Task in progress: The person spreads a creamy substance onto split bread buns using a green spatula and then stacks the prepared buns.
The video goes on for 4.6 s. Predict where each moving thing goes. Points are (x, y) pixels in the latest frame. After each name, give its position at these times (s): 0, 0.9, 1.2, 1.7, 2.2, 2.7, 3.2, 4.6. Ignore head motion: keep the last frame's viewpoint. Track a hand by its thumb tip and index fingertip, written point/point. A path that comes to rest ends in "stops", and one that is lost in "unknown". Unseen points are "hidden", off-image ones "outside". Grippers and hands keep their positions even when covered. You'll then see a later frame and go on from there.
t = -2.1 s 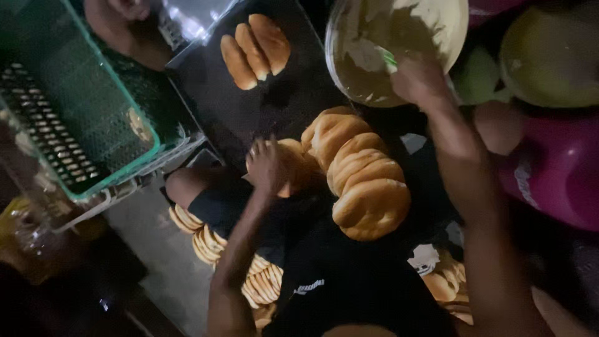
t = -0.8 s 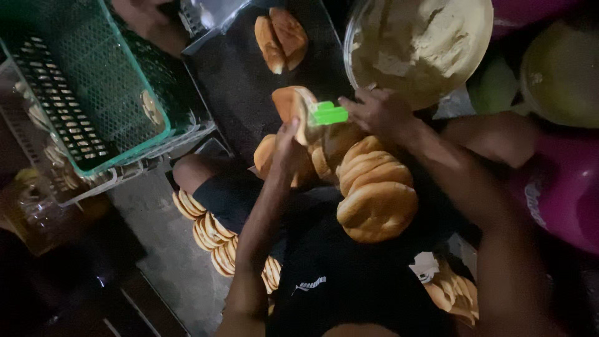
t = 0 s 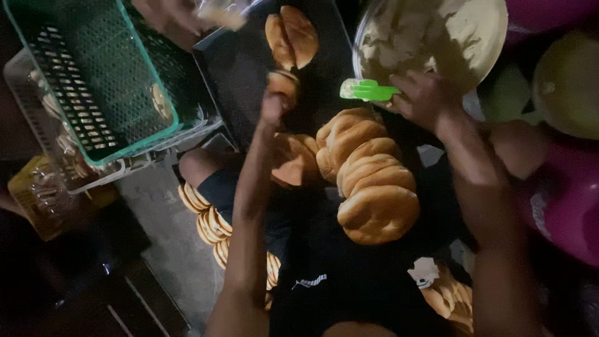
green spatula: (366, 91) (386, 84) (393, 84) (330, 125) (337, 120) (361, 89) (396, 65) (324, 119)
split bread bun: (283, 87) (264, 60) (264, 60) (264, 60) (264, 60) hidden hidden hidden
split bread bun: (293, 159) (289, 159) (293, 156) (304, 134) (276, 103) (280, 93) (248, 59) (248, 59)
split bread bun: hidden hidden hidden (284, 162) (284, 162) (284, 162) (284, 162) (289, 122)
left hand: (286, 95)/(284, 90) (317, 170)/(298, 137) (306, 154)/(299, 124) (290, 103)/(312, 110) (282, 101)/(288, 94) (288, 99)/(287, 86) (275, 120)/(262, 103) (289, 120)/(299, 113)
right hand: (393, 99)/(393, 79) (396, 97)/(404, 98) (402, 93)/(401, 78) (353, 125)/(344, 111) (366, 117)/(359, 105) (390, 95)/(386, 80) (411, 84)/(412, 70) (349, 121)/(340, 105)

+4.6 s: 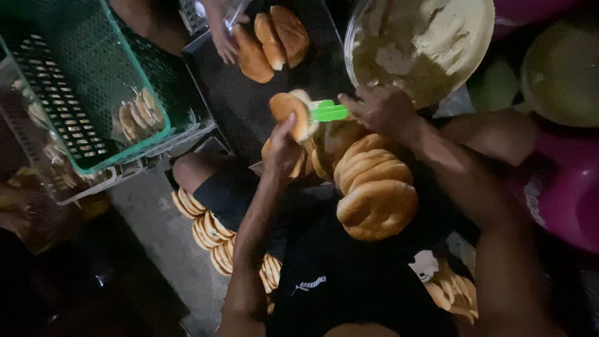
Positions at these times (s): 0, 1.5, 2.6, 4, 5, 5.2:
green spatula: (327, 111) (403, 74) (341, 108) (412, 73) (338, 93) (328, 113)
split bread bun: (293, 114) (266, 48) (266, 48) hidden hidden hidden
split bread bun: (285, 157) (290, 147) (312, 112) (258, 47) stops
split bread bun: hidden hidden (301, 151) (301, 151) (311, 123) (306, 122)
left hand: (292, 114)/(301, 106) (307, 154)/(297, 123) (302, 103)/(319, 104) (294, 123)/(285, 99) (284, 98)/(312, 101) (288, 96)/(313, 101)
right hand: (352, 114)/(343, 97) (411, 82)/(419, 71) (362, 115)/(353, 99) (423, 81)/(429, 75) (357, 104)/(356, 96) (353, 119)/(343, 105)

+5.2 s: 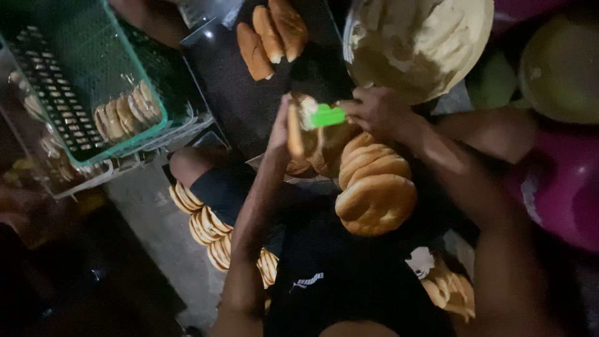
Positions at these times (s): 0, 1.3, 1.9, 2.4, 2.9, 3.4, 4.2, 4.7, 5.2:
green spatula: (325, 116) (367, 71) (379, 65) (388, 61) (327, 117) (338, 113) (360, 74) (366, 66) (363, 68)
split bread bun: (302, 125) (271, 89) (261, 46) (261, 46) (261, 46) (261, 46) (261, 46) (261, 46) hidden
split bread bun: hidden (295, 149) (289, 145) (279, 123) (297, 117) (281, 102) (254, 81) (252, 59) (253, 28)
left hand: (284, 99)/(309, 103) (265, 87)/(270, 81) (317, 158)/(306, 129) (289, 121)/(280, 113) (287, 91)/(304, 98) (281, 97)/(286, 88) (251, 70)/(256, 70) (251, 43)/(253, 56) (259, 34)/(252, 46)
right hand: (349, 122)/(339, 108) (395, 82)/(395, 64) (406, 92)/(407, 90) (391, 71)/(397, 64) (351, 120)/(341, 106) (363, 109)/(355, 97) (391, 80)/(389, 61) stops

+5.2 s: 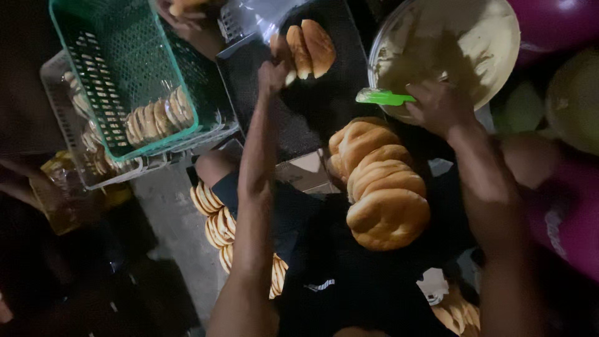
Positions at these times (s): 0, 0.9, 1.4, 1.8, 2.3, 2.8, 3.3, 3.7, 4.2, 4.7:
green spatula: (383, 97) (402, 101) (412, 102) (366, 135) (359, 131) (340, 136) (382, 102) (382, 98) (398, 88) (445, 85)
split bread bun: (388, 219) (388, 219) (394, 213) (352, 142) (331, 149) (309, 132) (283, 101) (287, 107) (292, 97) (292, 97)
split bread bun: hidden hidden hidden (391, 230) (391, 230) (391, 230) (391, 230) (391, 230) (391, 230) (411, 236)
left hand: (287, 63)/(280, 73) (372, 205)/(381, 191) (369, 238)/(413, 195) (314, 123)/(347, 115) (298, 124)/(332, 123) (309, 130)/(324, 125) (289, 106)/(292, 100) (285, 104)/(292, 100) (383, 176)/(384, 159) (408, 250)/(418, 236)
right hand: (408, 106)/(410, 89) (429, 118)/(429, 115) (418, 111)/(426, 108) (384, 141)/(389, 138) (372, 142)/(375, 133) (366, 138)/(354, 123) (408, 109)/(406, 95) (409, 106)/(410, 90) (414, 103)/(415, 86) (431, 109)/(432, 114)

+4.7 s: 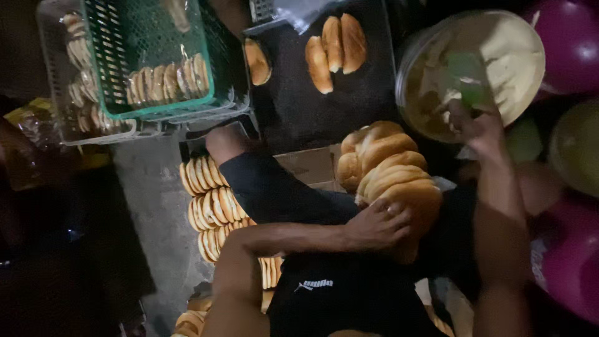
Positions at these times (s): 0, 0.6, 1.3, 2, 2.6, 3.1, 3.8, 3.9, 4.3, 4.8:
green spatula: (468, 81) (451, 80) (404, 83) (441, 65) (347, 108) (356, 119) (329, 129) (337, 144) (503, 95) (470, 96)
split bread bun: (401, 225) (363, 212) (358, 117) (341, 115) (342, 106) (321, 106) (316, 109) (310, 107) (300, 100) (318, 127)
left hand: (396, 237)/(407, 226) (356, 199)/(370, 188) (336, 121)/(353, 100) (298, 109)/(327, 92) (294, 118)/(328, 93) (298, 120)/(312, 98) (303, 120)/(313, 106) (298, 117)/(308, 105) (273, 109)/(302, 78) (312, 107)/(350, 88)
right hand: (449, 102)/(447, 109) (436, 104)/(419, 119) (396, 112)/(393, 125) (419, 98)/(412, 109) (373, 125)/(373, 136) (382, 127)/(384, 136) (351, 160)/(350, 147) (368, 173)/(363, 163) (528, 130)/(533, 121) (487, 121)/(488, 122)

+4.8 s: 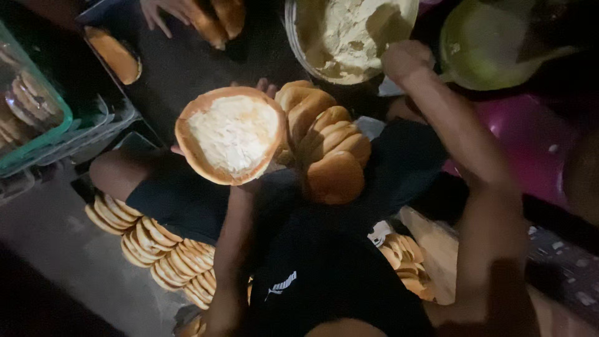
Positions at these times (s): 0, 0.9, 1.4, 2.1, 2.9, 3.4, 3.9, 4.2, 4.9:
green spatula: (375, 47) (319, 68) (291, 104) (340, 4) (354, 1) (379, 60) (354, 82) (358, 61) (284, 90)
split bread bun: (230, 135) (269, 117) (261, 112) (215, 76) (219, 18) (219, 18) hidden hidden hidden
split bread bun: (334, 178) (334, 178) (334, 178) (334, 178) (334, 178) (315, 190) (308, 198) (301, 168) (266, 113)
left hand: (215, 114)/(250, 77) (226, 100)/(259, 87) (246, 99)/(266, 94) (219, 72)/(208, 58) (350, 138)/(351, 103) (304, 191)/(297, 149) (306, 205)/(283, 181) (317, 191)/(292, 142) (215, 106)/(244, 85)
right hand: (399, 63)/(400, 64) (334, 76)/(333, 62) (312, 95)/(304, 85) (376, 16)/outside (380, 18)/outside (388, 66)/(395, 57) (372, 84)/(375, 81) (372, 68)/(376, 56) (313, 93)/(303, 76)

